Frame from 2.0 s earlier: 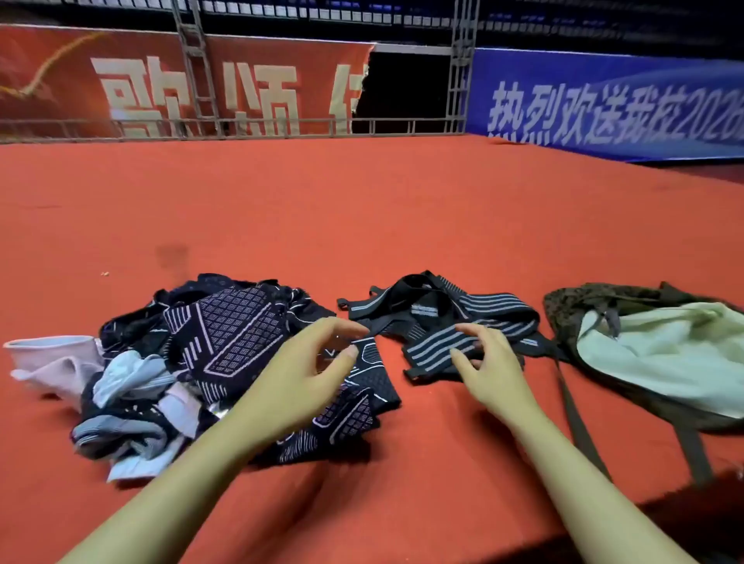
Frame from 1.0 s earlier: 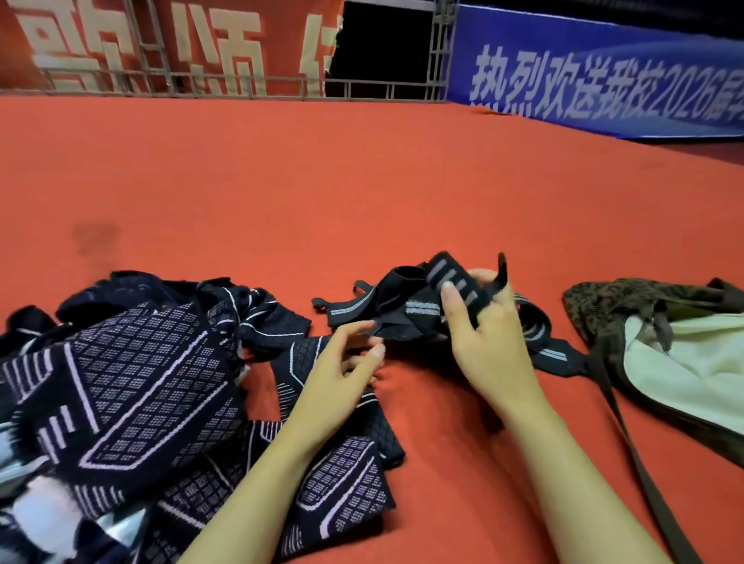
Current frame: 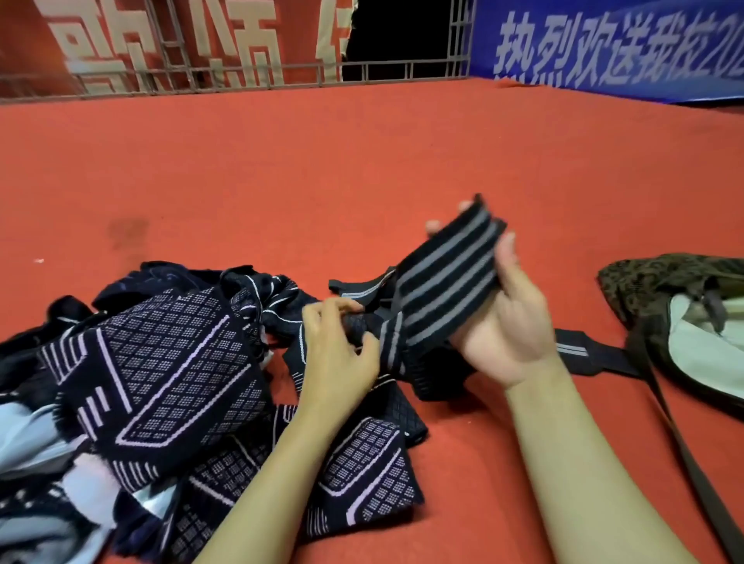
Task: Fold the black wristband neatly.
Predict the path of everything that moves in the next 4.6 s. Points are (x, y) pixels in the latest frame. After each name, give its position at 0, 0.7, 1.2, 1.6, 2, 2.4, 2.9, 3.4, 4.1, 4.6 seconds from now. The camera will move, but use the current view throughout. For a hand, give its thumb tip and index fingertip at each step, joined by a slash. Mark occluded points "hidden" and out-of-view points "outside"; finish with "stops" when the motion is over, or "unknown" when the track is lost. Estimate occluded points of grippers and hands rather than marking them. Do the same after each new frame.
black wristband with grey stripes: (442, 285) (345, 321) (378, 337) (391, 329) (398, 342) (316, 304) (330, 311) (380, 362) (430, 334) (374, 356)
black brace with double-striped strap: (372, 308) (434, 275) (420, 266) (367, 276) (363, 268) (439, 343) (421, 379) (396, 352) stops
left hand: (368, 332)/(364, 311) (274, 264)/(309, 265) (340, 295)/(352, 298) (425, 347)/(399, 328) (410, 341)/(393, 356) (311, 335)/(325, 311) (318, 339)/(343, 317) (388, 377)/(392, 359) (309, 312)/(324, 249) (285, 285)/(288, 228)
right hand: (493, 240)/(442, 221) (383, 356)/(384, 286) (476, 306)/(450, 285) (410, 303)/(424, 272) (403, 304)/(404, 282) (509, 280)/(516, 283) (401, 285)/(398, 306) (423, 262)/(401, 262) (545, 250)/(546, 252) (445, 248)/(448, 219)

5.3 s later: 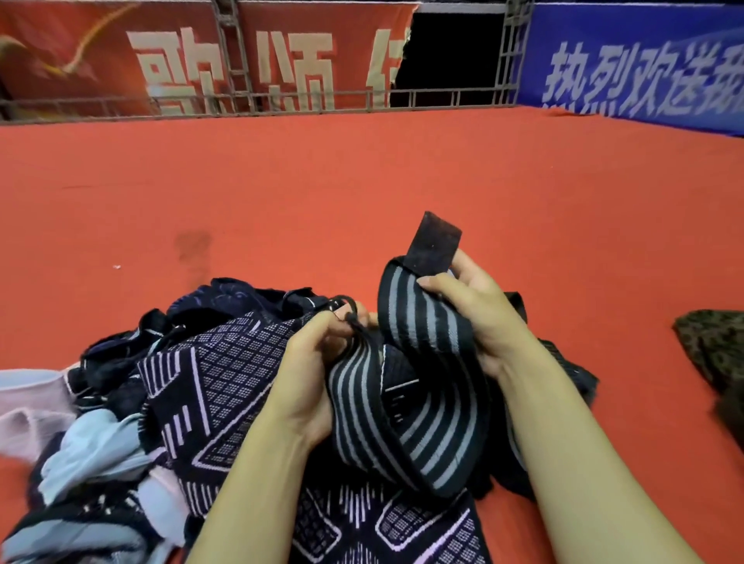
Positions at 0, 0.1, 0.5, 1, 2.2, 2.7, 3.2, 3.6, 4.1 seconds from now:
black wristband with grey stripes: (418, 390) (421, 391) (423, 379) (442, 360) (409, 333) (389, 373) (334, 371) (380, 338) (391, 281)
black brace with double-striped strap: (511, 424) (511, 424) (511, 424) (511, 424) (511, 424) (511, 424) (494, 339) (505, 382) (505, 382)
left hand: (359, 331)/(362, 329) (362, 311)/(371, 329) (394, 320)/(411, 316) (384, 320)/(396, 306) (369, 294)/(386, 328) (354, 314)/(380, 270) (311, 282)/(310, 226) (335, 287)/(340, 232) (328, 273)/(316, 214)
right hand: (418, 281)/(409, 262) (416, 271)/(410, 253) (410, 257)/(401, 244) (454, 222)/(445, 219) (414, 232)/(396, 221) (446, 218)/(414, 237) (403, 373)/(424, 397) (410, 242)/(418, 290) (432, 256)/(409, 175)

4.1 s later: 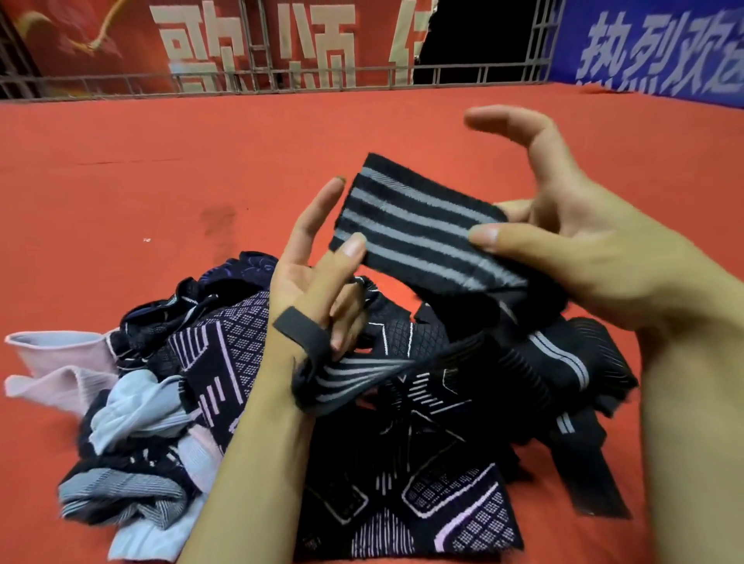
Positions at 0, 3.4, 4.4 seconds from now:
black wristband with grey stripes: (430, 250) (458, 382) (428, 372)
left hand: (365, 241)/(352, 181) (401, 261)/(414, 241) (372, 230)/(396, 241)
right hand: (476, 223)/(456, 137) (449, 306)/(436, 333) (411, 282)/(395, 302)

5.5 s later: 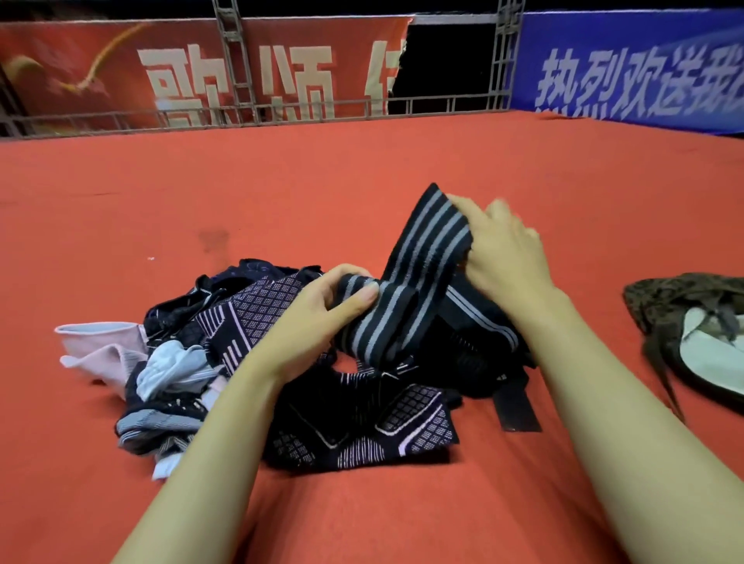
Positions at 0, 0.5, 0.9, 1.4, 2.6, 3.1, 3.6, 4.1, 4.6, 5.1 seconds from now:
black wristband with grey stripes: (407, 285) (409, 318) (419, 307) (402, 305) (393, 301) (398, 298) (402, 288) (395, 285) (400, 290) (400, 275)
left hand: (378, 285)/(378, 291) (405, 317)/(398, 305) (398, 315)/(389, 296) (392, 303)/(396, 308) (383, 308)/(397, 302) (388, 312)/(391, 296) (392, 325)/(399, 282) (382, 282)/(384, 296) (382, 284)/(396, 301) (397, 310)/(391, 293)
right hand: (476, 240)/(451, 193) (423, 267)/(420, 240) (438, 258)/(468, 241) (403, 265)/(391, 271) (392, 265)/(384, 267) (398, 260)/(390, 266) (410, 256)/(404, 264) (404, 260)/(394, 266) (412, 256)/(397, 265) (420, 255)/(419, 229)

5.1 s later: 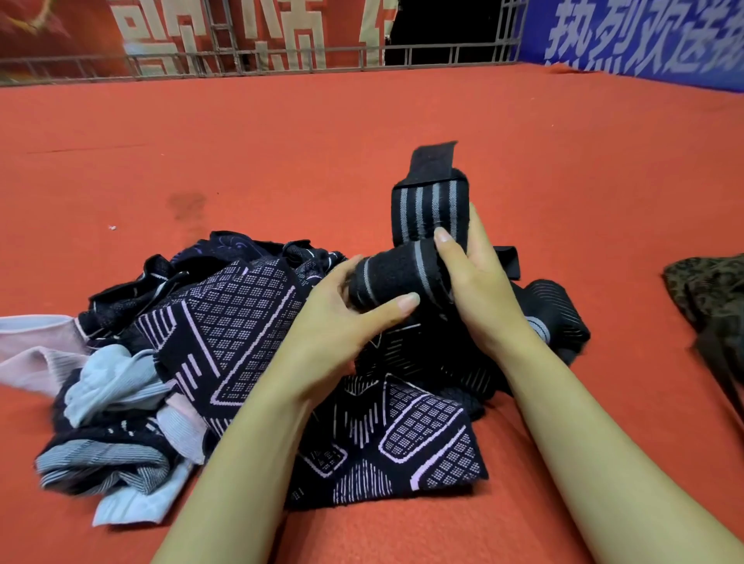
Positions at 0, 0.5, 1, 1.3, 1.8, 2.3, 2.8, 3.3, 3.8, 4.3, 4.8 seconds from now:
black wristband with grey stripes: (413, 256) (415, 271) (407, 291) (393, 307) (394, 308) (396, 288) (405, 282) (404, 279) (416, 280) (418, 296) (437, 262)
left hand: (410, 304)/(401, 279) (382, 268)/(404, 277) (388, 284)/(403, 277) (381, 272)/(394, 278) (362, 255)/(384, 286) (410, 300)/(393, 275) (426, 315)/(389, 272) (417, 296)/(389, 263) (432, 279)/(369, 236) (406, 278)/(394, 256) (417, 281)/(418, 313)
right hand: (439, 230)/(436, 195) (442, 245)/(420, 224) (436, 212)/(400, 227) (415, 247)/(373, 240) (417, 276)/(379, 278) (401, 263)/(402, 252) (401, 262)/(407, 258) (406, 252)/(398, 257) (430, 239)/(418, 253) (412, 251)/(409, 269) (444, 226)/(448, 230)

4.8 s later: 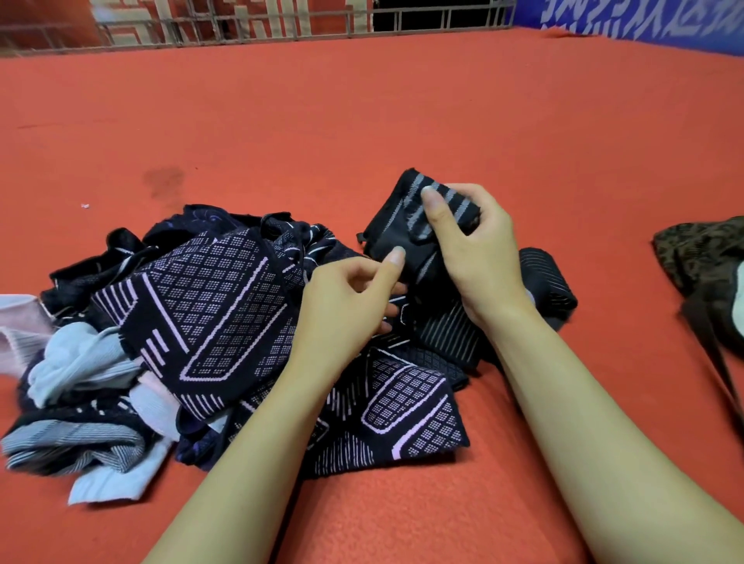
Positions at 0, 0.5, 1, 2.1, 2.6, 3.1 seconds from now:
black wristband with grey stripes: (418, 227) (428, 220) (408, 226) (486, 231) (629, 281) (636, 297)
black brace with double-striped strap: (471, 320) (471, 320) (471, 320) (471, 320) (475, 275) (472, 264)
left hand: (399, 248)/(400, 282) (404, 249)/(393, 279) (380, 238)/(367, 286) (450, 243)/(456, 254) (497, 303)/(498, 316) (513, 324)/(489, 286)
right hand: (426, 188)/(431, 194) (421, 208)/(436, 209) (404, 213)/(422, 203) (464, 190)/(476, 200) (599, 238)/(624, 280) (577, 230)/(584, 215)

